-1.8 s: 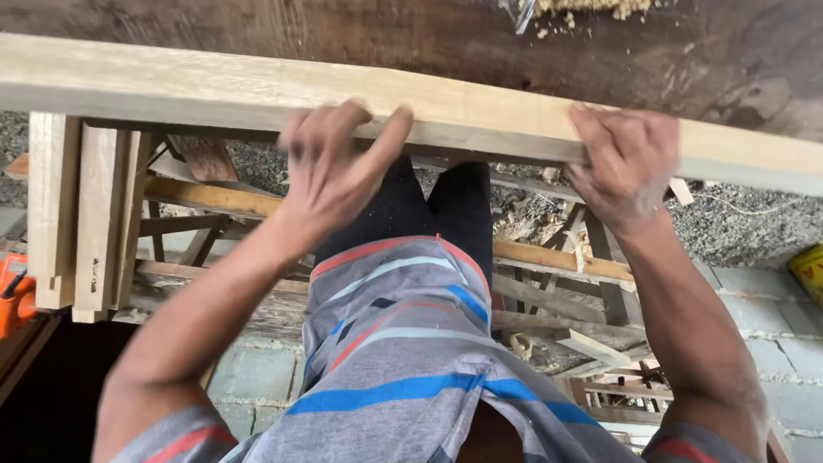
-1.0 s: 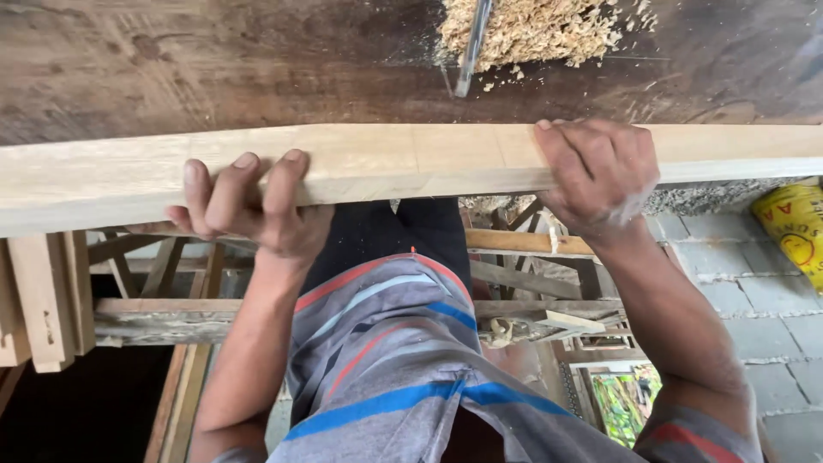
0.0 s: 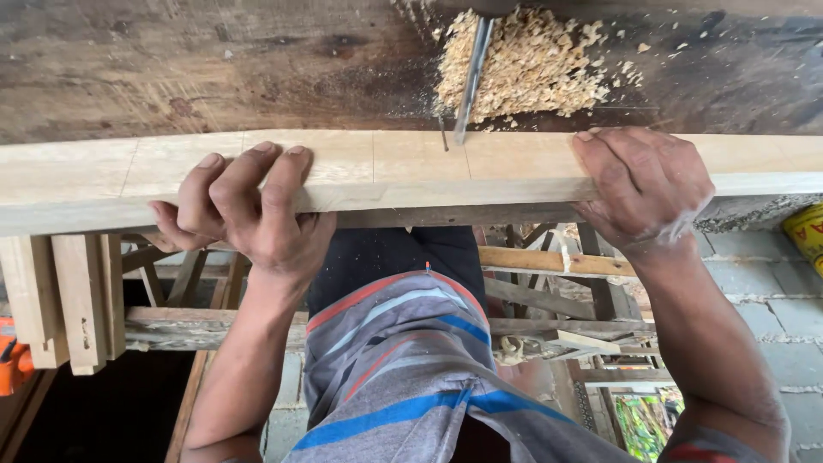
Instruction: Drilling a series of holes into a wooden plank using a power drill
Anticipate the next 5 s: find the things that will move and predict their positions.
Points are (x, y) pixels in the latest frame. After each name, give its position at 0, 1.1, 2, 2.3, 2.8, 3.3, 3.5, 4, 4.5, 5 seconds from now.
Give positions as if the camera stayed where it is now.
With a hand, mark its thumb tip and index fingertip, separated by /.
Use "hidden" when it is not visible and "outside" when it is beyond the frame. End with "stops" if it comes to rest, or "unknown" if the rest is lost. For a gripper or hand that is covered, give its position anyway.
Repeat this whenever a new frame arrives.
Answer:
left hand: (277, 153)/(304, 161) (287, 187)/(307, 170) (281, 194)/(301, 156) (271, 157)/(297, 150) (266, 151)/(295, 140) (307, 179)/(310, 168) (297, 185)/(310, 163) (305, 185)/(313, 156) (305, 186)/(311, 151) (305, 182)/(308, 147)
right hand: (574, 204)/(581, 137) (584, 220)/(594, 150) (575, 208)/(601, 133) (584, 201)/(601, 126) (587, 199)/(604, 122) (584, 207)/(595, 132) (578, 206)/(597, 137) (593, 198)/(601, 136) (600, 192)/(607, 133) (603, 193)/(612, 128)

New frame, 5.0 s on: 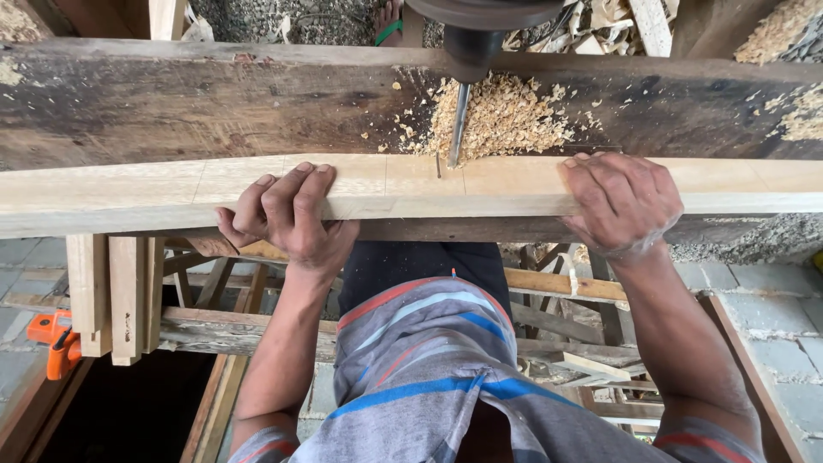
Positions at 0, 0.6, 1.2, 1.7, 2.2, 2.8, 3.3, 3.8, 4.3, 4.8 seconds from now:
left hand: (327, 201)/(330, 175) (324, 200)/(329, 173) (327, 199)/(329, 191) (329, 205)/(331, 191) (323, 191)/(329, 178) (333, 203)/(342, 189) (329, 199)/(340, 180) (314, 190)/(338, 173) (330, 213)/(339, 196) (325, 186)/(337, 179)

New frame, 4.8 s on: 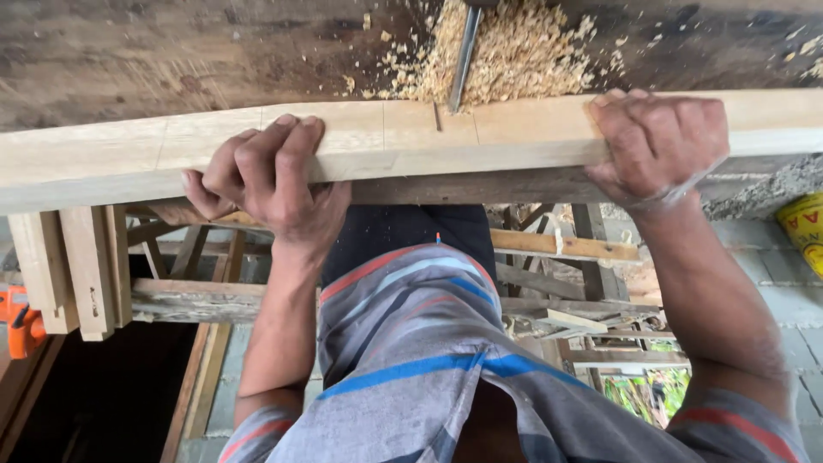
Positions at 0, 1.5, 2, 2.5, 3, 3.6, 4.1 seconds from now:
long pale wooden plank: (431, 138) (428, 137) (426, 135) (438, 141) (444, 141) (418, 165) (405, 159)
left hand: (306, 138)/(321, 129) (311, 106)/(321, 105) (304, 98)/(312, 105) (320, 124)/(332, 117) (338, 117)/(348, 122) (394, 144)/(403, 150) (344, 137)/(362, 138)
right hand: (584, 163)/(604, 103) (601, 105)/(593, 100) (547, 160)/(597, 100) (576, 163)/(592, 99) (599, 112)/(607, 100) (546, 139)/(551, 125) (528, 176)/(540, 120)

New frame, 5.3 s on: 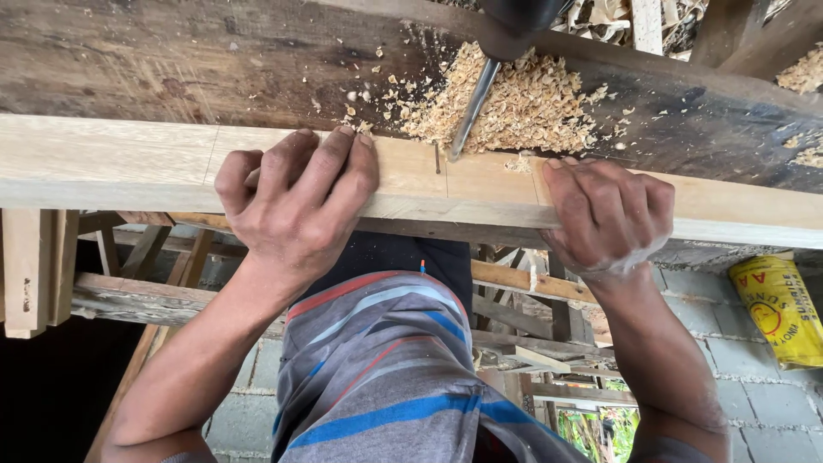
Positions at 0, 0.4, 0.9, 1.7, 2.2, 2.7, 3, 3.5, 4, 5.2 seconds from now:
long pale wooden plank: (401, 179) (404, 178) (400, 185) (394, 183) (397, 178) (399, 174) (396, 182) (392, 203) (408, 185) (400, 197)
left hand: (353, 135)/(364, 147) (353, 128)/(370, 139) (346, 149)/(358, 161) (347, 145)/(357, 157) (346, 138)/(357, 148) (349, 131)/(358, 142) (349, 132)/(359, 153) (350, 163)/(357, 179) (373, 144)/(378, 153) (364, 174)/(370, 175)
right hand: (531, 219)/(555, 164) (536, 227)/(576, 194) (524, 221)/(557, 165) (525, 220)/(548, 171) (536, 199)/(551, 169) (540, 188)/(549, 157) (533, 186)/(565, 169) (567, 194)/(540, 171) (575, 161)/(555, 159) (556, 184)/(567, 173)

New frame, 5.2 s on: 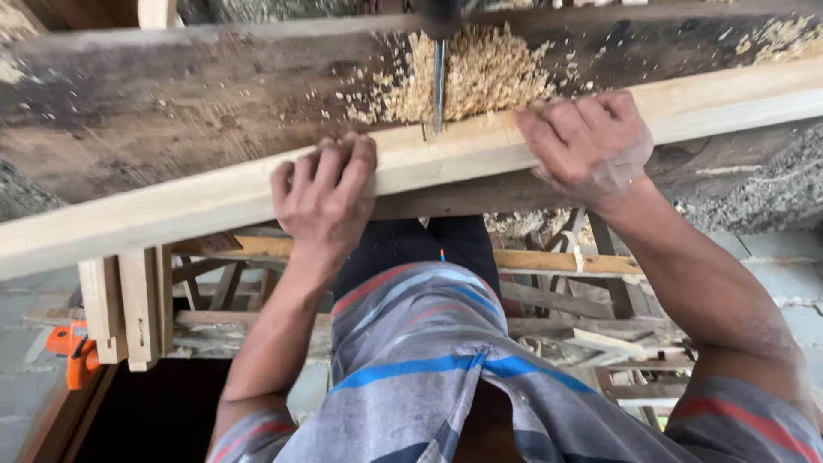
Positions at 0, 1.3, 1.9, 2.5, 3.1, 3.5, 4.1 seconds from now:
long pale wooden plank: (396, 159) (399, 148) (402, 148) (392, 148) (384, 185) (371, 196) (367, 188)
left hand: (362, 140)/(365, 139) (362, 113)/(369, 123) (368, 117)/(375, 122) (355, 117)/(366, 120) (351, 166)/(355, 164) (496, 196)/(505, 176) (318, 167)/(325, 172)
right hand: (523, 126)/(532, 117) (517, 103)/(521, 103) (520, 103)/(527, 104) (513, 101)/(526, 102) (515, 167)/(515, 141) (512, 198)/(544, 155) (521, 190)/(548, 147)

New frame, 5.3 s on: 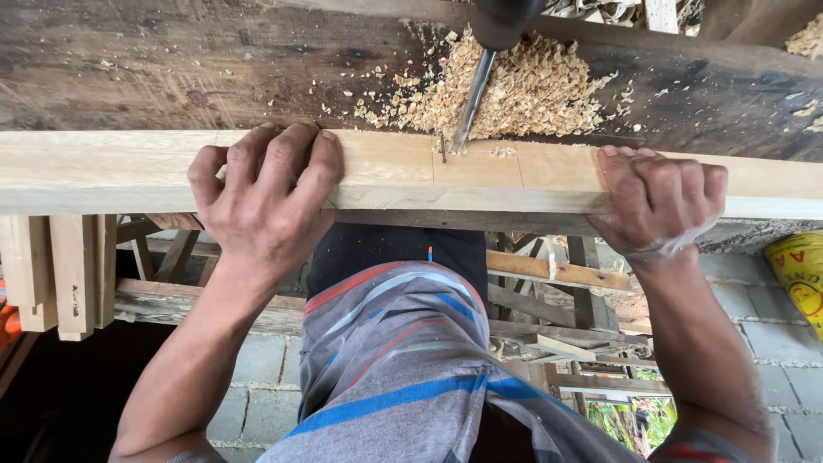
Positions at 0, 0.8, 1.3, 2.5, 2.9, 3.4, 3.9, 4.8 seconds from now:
long pale wooden plank: (383, 171) (387, 174) (395, 172) (405, 160) (403, 167) (395, 166) (400, 166) (383, 182)
left hand: (310, 137)/(331, 142) (317, 148)/(332, 155) (332, 144)/(350, 141) (349, 114)/(364, 121) (348, 123)/(359, 130) (332, 136)/(343, 128) (351, 121)/(357, 130) (338, 152)/(338, 152)
right hand: (584, 207)/(613, 152) (591, 200)/(629, 153) (602, 189)/(621, 142) (630, 168)/(625, 154) (623, 165)/(620, 156) (600, 178)/(617, 139) (600, 201)/(625, 144) (587, 198)/(588, 166)

